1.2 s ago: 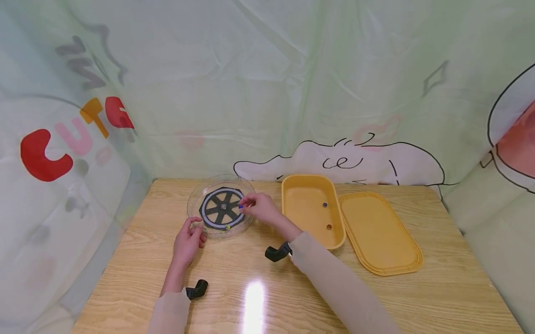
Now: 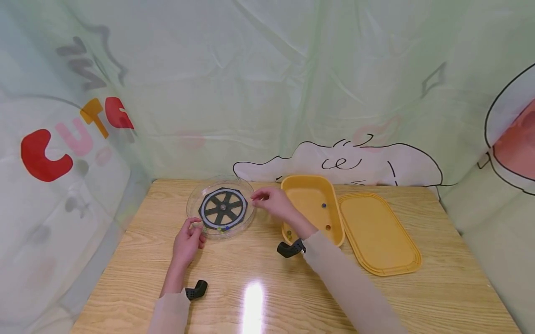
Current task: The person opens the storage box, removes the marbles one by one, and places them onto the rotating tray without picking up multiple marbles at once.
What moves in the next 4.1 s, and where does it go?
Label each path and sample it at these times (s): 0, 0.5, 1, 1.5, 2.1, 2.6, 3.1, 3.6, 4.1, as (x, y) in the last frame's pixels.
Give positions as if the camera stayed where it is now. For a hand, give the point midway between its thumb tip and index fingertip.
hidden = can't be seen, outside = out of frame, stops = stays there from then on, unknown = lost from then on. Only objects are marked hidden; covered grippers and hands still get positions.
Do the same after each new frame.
right hand: (264, 201) (286, 193) (299, 195) (302, 204) (301, 224) (302, 229) (302, 231) (301, 229) (300, 226)

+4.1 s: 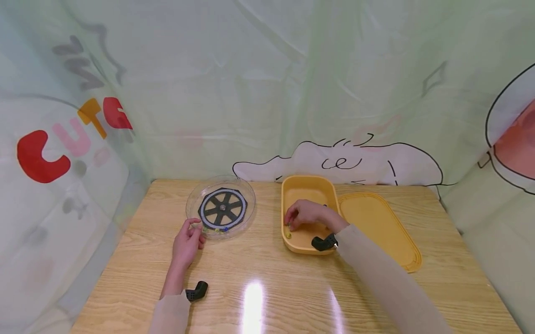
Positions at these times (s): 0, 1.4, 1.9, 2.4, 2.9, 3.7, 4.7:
green glass marble: (288, 225) (287, 214) (280, 209) (264, 205) (243, 208) (233, 213) (236, 208)
right hand: (300, 226) (299, 212) (291, 206) (275, 201) (255, 206) (245, 213) (253, 208)

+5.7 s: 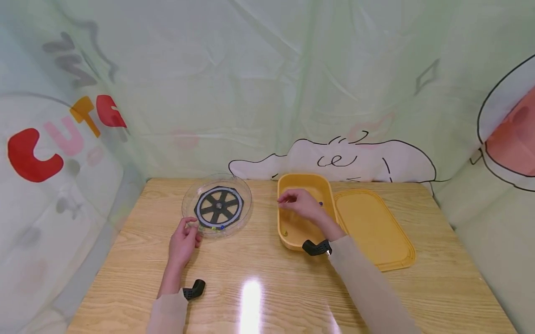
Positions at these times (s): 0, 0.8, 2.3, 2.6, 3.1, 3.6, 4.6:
yellow-green glass marble: (286, 233) (286, 233) (288, 231) (288, 229) (288, 219) (281, 209) (242, 205)
right hand: (291, 204) (299, 232) (298, 231) (298, 230) (300, 221) (292, 211) (255, 206)

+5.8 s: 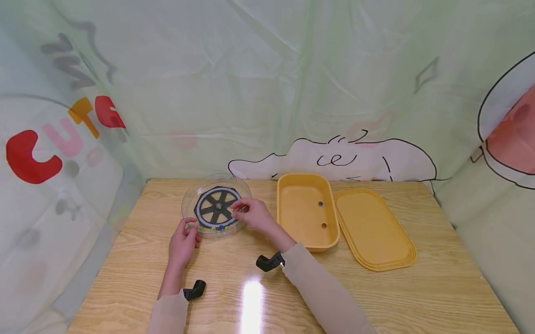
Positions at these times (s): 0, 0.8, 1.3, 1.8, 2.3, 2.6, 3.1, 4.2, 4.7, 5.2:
right hand: (245, 211) (266, 201) (292, 193) (312, 190) (311, 192) (311, 194) (311, 201) (317, 219) (317, 228) (321, 236)

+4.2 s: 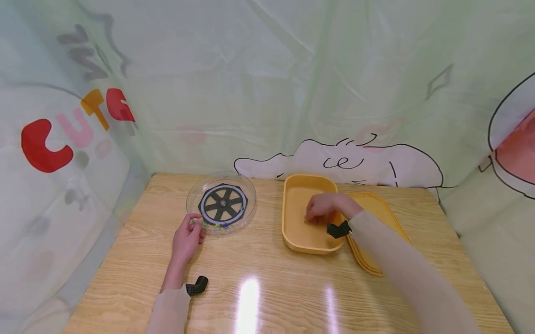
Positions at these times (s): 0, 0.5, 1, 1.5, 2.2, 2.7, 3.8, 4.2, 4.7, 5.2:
dark blue glass marble: (326, 205) (326, 205) (326, 205) hidden hidden hidden hidden hidden (308, 243) (305, 234)
right hand: (321, 220) (321, 230) (325, 238) (328, 245) (331, 248) (325, 248) (325, 252) (321, 251) (319, 242) (317, 233)

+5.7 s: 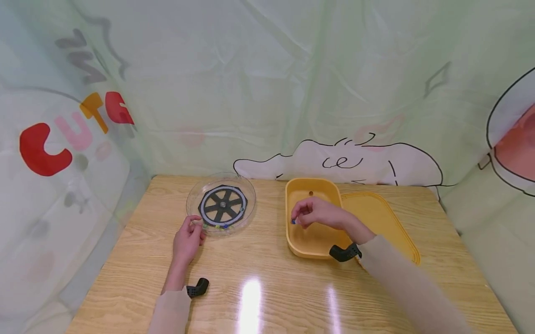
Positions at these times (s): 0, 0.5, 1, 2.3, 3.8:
dark blue glass marble: (294, 221) (277, 213) (263, 207) (240, 205) hidden
right hand: (307, 221) (291, 213) (275, 206) (253, 205) (299, 196)

